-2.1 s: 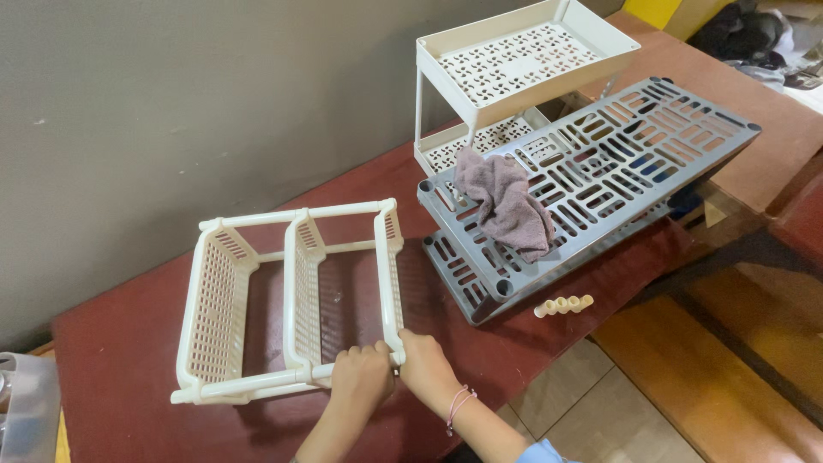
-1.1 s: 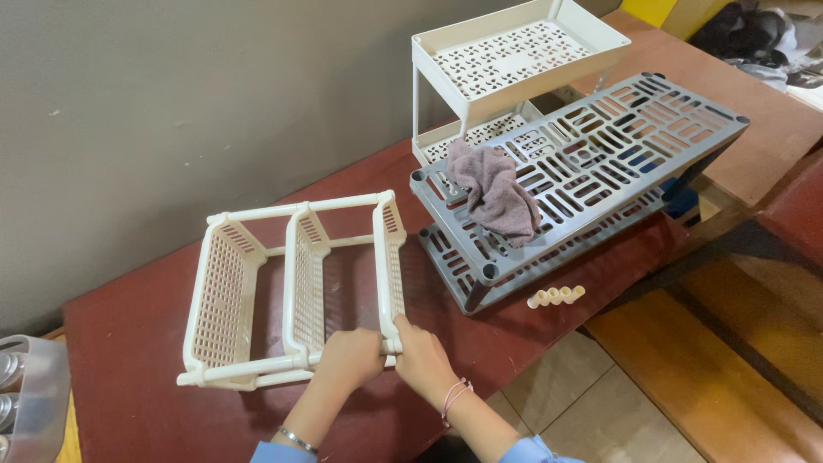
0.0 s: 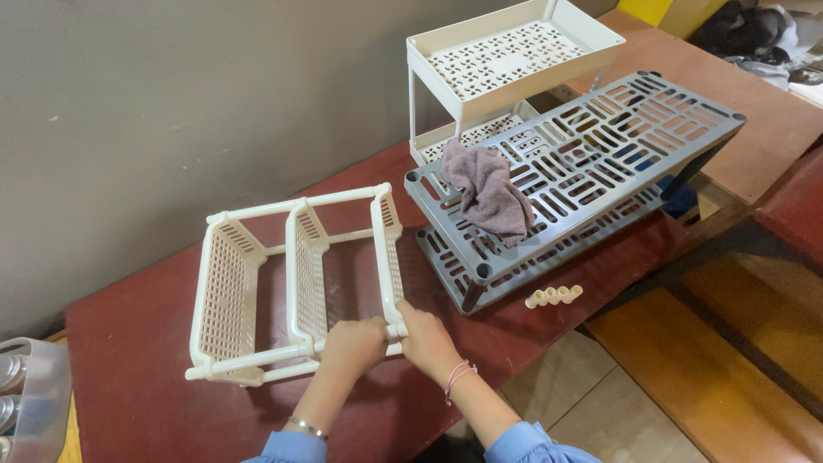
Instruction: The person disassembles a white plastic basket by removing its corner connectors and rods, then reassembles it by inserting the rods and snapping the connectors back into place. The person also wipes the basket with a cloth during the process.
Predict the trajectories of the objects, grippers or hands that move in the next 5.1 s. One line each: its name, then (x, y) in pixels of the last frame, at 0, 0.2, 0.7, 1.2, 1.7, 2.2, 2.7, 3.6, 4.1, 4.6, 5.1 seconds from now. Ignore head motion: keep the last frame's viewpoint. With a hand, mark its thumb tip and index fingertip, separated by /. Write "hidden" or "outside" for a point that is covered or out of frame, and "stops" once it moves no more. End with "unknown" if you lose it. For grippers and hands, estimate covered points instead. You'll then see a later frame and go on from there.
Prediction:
white perforated basket tray: (388, 261) (385, 257) (387, 254) (396, 258) (417, 250) (403, 252) (327, 333) (549, 365) outside outside outside
white tiered basket rack: (270, 286) (270, 287) (272, 291) (290, 285) (265, 288) stops
white plastic rod: (354, 338) (355, 334) (357, 332) (358, 331) (345, 319) (338, 314) stops
left hand: (380, 335)/(374, 337) (378, 320)/(373, 326) (388, 330)/(380, 329) (381, 319)/(375, 326) (367, 314)/(364, 316) (374, 324)/(362, 294) (208, 300)/(228, 285) (435, 316)/(454, 304) (747, 376)/(718, 318) outside outside
right hand: (407, 335)/(398, 313) (407, 325)/(397, 307) (411, 325)/(401, 301) (410, 328)/(404, 306) (446, 320)/(430, 296) (450, 340)/(430, 321) (442, 404)/(435, 390) (690, 416)/(679, 374) outside outside outside

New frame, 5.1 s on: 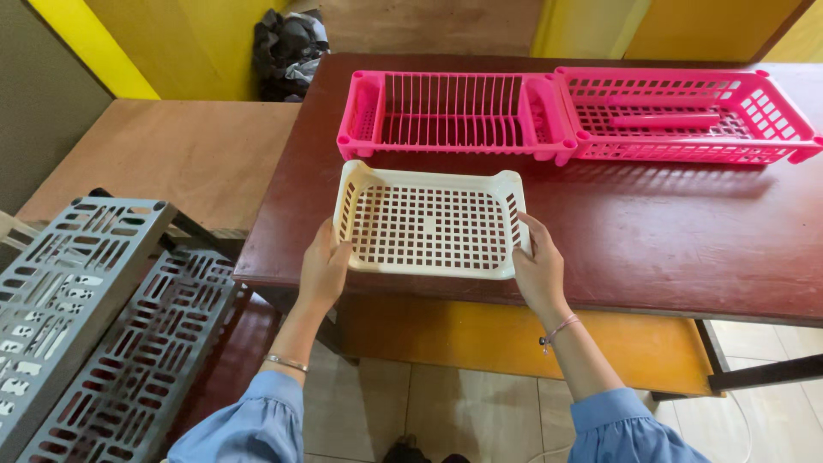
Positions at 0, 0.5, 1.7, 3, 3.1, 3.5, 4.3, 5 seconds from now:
white perforated basket tray: (430, 223) (437, 200) (447, 203) hidden hidden hidden hidden hidden
left hand: (346, 241)/(343, 216) (354, 216)/(347, 183) (354, 360)/(311, 333) outside outside outside outside outside
right hand: (520, 251)/(521, 216) (524, 224)/(527, 186) (412, 340)/(407, 299) outside outside outside outside outside

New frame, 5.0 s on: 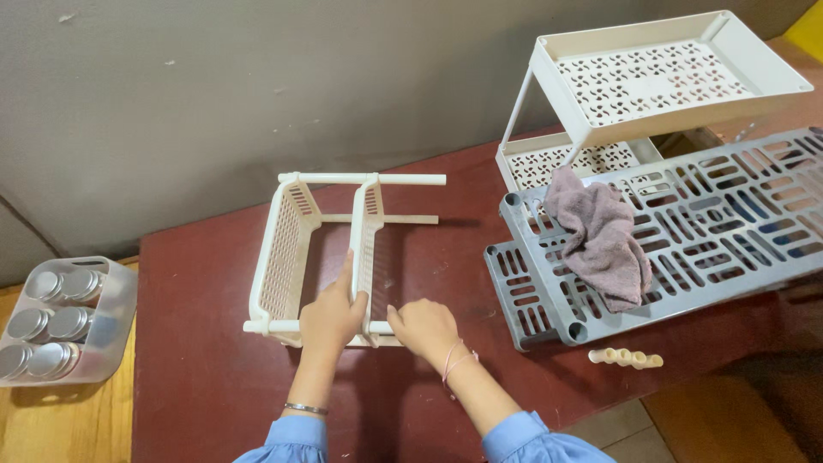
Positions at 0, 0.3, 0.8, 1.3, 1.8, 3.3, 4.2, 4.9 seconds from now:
right hand: (391, 307)/(404, 333) (394, 308)/(411, 329) (391, 310)/(395, 344) (377, 317)/(391, 335) (387, 311)/(407, 338) (400, 314)/(413, 352) (398, 319)/(410, 358) (400, 319)/(415, 361)

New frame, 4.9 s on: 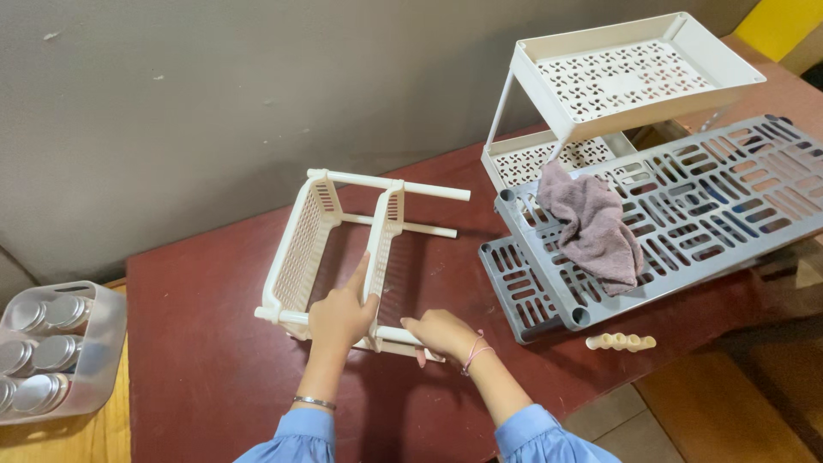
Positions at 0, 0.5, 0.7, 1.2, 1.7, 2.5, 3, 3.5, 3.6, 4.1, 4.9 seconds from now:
white plastic rod: (417, 338) (419, 338) (419, 338) (420, 339) (418, 339) (421, 338) (419, 338) (422, 338) (422, 338) (421, 344) (479, 320)
right hand: (408, 318)/(426, 359) (404, 320)/(422, 338) (410, 318)/(439, 356) (407, 323)/(431, 342) (420, 324)/(432, 342) (424, 319)/(437, 336) (419, 325)/(436, 342) (429, 320)/(441, 342) (430, 325)/(443, 344) (435, 329)/(447, 357) (488, 349)/(485, 335)

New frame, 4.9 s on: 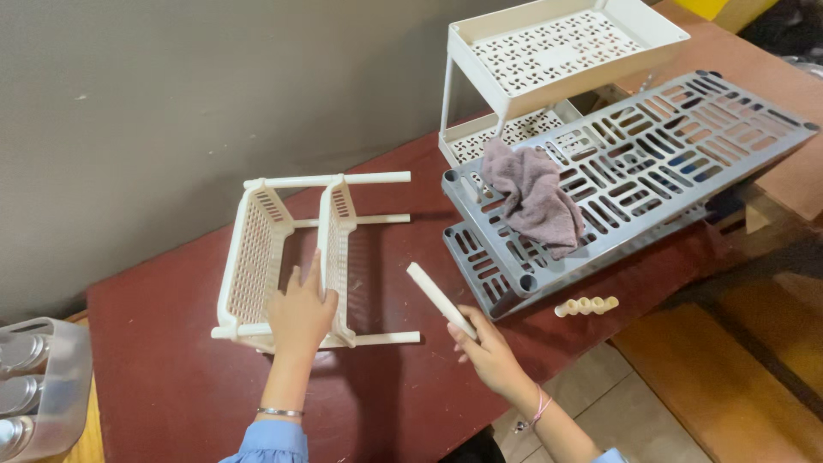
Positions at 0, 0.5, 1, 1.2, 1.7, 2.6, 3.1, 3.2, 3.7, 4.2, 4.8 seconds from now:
white plastic rod: (442, 302) (494, 347) (660, 330) (708, 317) outside outside stops
small cream tube connector: (610, 304) (610, 304) (610, 304) (610, 304) (610, 304) (610, 304) (610, 304) (610, 304) (589, 311) (618, 307) outside
left hand: (333, 288)/(312, 244) (487, 320)/(484, 310) (627, 344)/(621, 329) (655, 328)/(666, 306) outside outside (805, 320)/outside (730, 299)/(757, 266) (563, 302)/(563, 287) (616, 318)/(600, 287) outside
right hand: (453, 329)/(450, 317) (512, 365)/(509, 345) (693, 336)/(685, 317) (743, 330)/(736, 311) outside outside outside (798, 312)/outside (593, 323)/(588, 303) (618, 307)/(621, 305) outside

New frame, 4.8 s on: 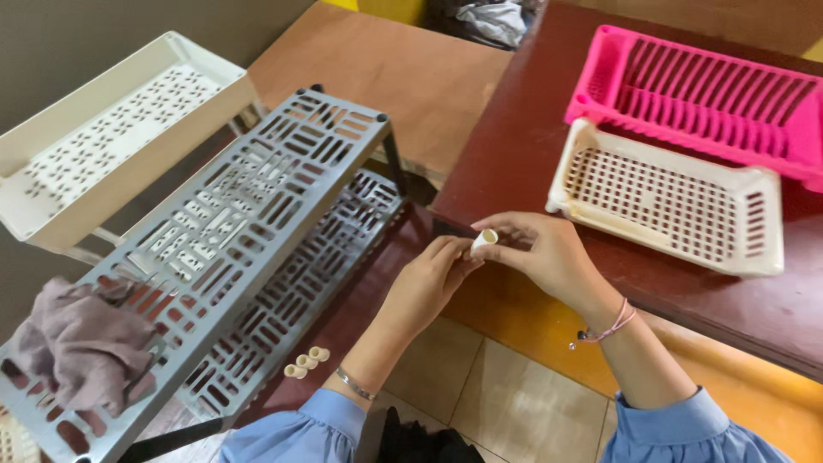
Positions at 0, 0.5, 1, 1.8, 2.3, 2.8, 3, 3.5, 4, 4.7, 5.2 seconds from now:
small cream tube connector: (485, 240) (660, 180) (676, 212) (685, 207) stops
small cream tube connector: (319, 354) (319, 354) (319, 354) (319, 354) (319, 354) (319, 354) (324, 351) (327, 332) (402, 261) (642, 171) (643, 182)
left hand: (477, 264)/(473, 247) (609, 215)/(617, 178) (605, 225)/(603, 176) (468, 193)/(446, 151) (348, 259)/(339, 231) (309, 356)/(300, 331) (308, 362)/(299, 338) (330, 344)/(330, 319) (408, 275)/(406, 254) (562, 231)/(568, 188) (525, 228)/(537, 199)
right hand: (486, 250)/(482, 228) (653, 188)/(666, 166) (664, 218)/(686, 199) (529, 166)/(559, 119) (367, 243)/(371, 203) (327, 351)/(321, 331) (330, 358)/(321, 338) (334, 335)/(338, 327) (398, 268)/(404, 256) (628, 176)/(647, 165) (624, 182)/(681, 142)

